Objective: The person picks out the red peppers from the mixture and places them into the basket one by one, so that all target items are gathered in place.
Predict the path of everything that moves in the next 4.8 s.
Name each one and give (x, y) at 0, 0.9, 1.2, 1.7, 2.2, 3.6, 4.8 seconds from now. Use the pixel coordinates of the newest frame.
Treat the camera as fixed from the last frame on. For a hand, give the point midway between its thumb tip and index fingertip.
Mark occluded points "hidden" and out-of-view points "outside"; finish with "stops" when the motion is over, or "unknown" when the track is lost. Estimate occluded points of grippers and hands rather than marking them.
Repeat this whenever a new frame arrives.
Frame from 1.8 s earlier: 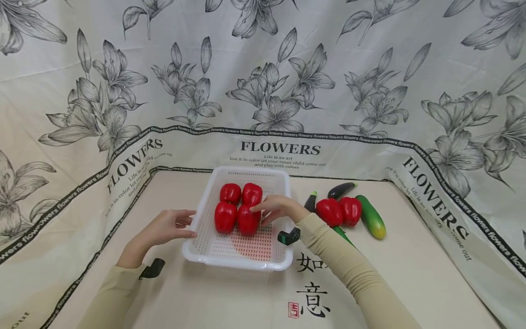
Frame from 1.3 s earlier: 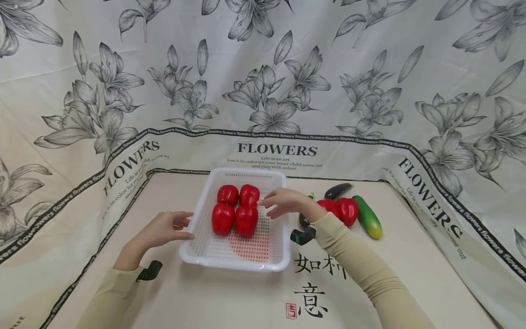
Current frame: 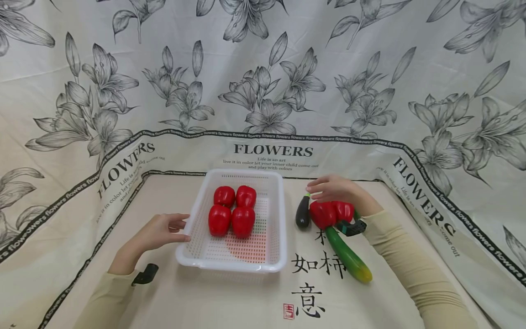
right hand: (315, 189) (348, 191) (356, 195) (360, 202) (358, 205) (353, 207) (353, 208)

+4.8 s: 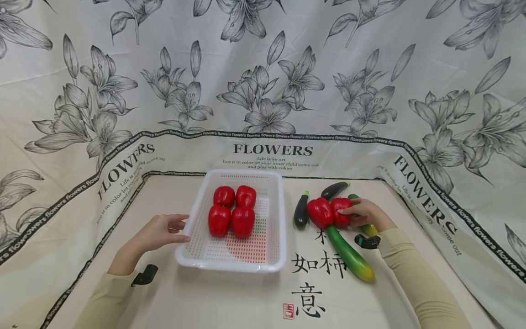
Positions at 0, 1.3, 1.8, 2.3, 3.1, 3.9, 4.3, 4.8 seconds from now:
red bell pepper: (342, 212) (346, 200) (337, 196) (324, 194) (298, 196) (272, 199) (265, 202) (257, 202)
right hand: (353, 207) (357, 195) (349, 189) (335, 189) (310, 191) (284, 193) (276, 194) (268, 195)

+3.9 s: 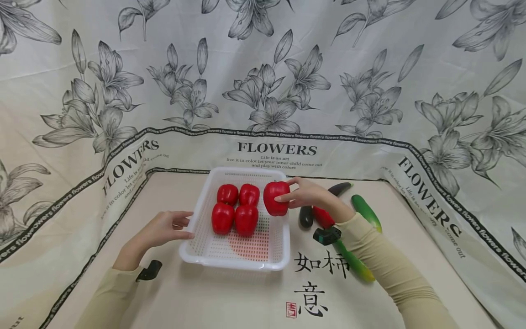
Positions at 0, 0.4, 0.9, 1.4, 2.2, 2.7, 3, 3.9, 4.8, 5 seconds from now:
red bell pepper: (277, 198) (269, 200) (262, 201) (247, 203) (231, 218) (224, 230) (221, 239) (218, 244) stops
right hand: (289, 192) (281, 193) (273, 193) (259, 198) (244, 210) (236, 223) (234, 235) (234, 240) (234, 238) (238, 233)

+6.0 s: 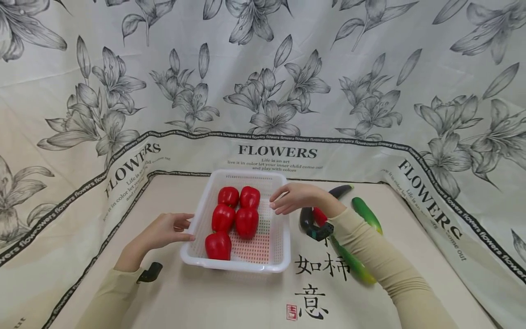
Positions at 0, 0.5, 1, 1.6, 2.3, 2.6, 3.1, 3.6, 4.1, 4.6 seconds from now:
right hand: (280, 204) (300, 197) (320, 196) (340, 197) (347, 211) (341, 211) (335, 207) stops

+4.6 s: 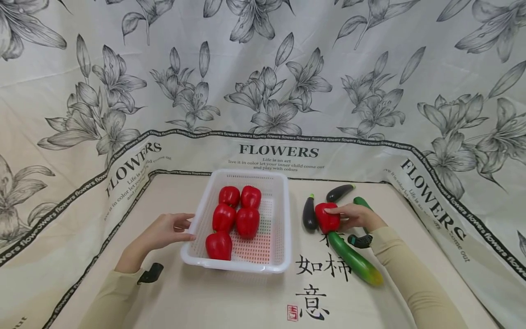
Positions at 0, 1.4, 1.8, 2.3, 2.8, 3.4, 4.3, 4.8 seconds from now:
red bell pepper: (327, 217) (336, 210) (332, 209) (324, 207) (314, 207) (299, 209) (270, 218) (255, 224)
right hand: (336, 211) (344, 205) (340, 203) (331, 200) (321, 201) (306, 204) (277, 213) (264, 219)

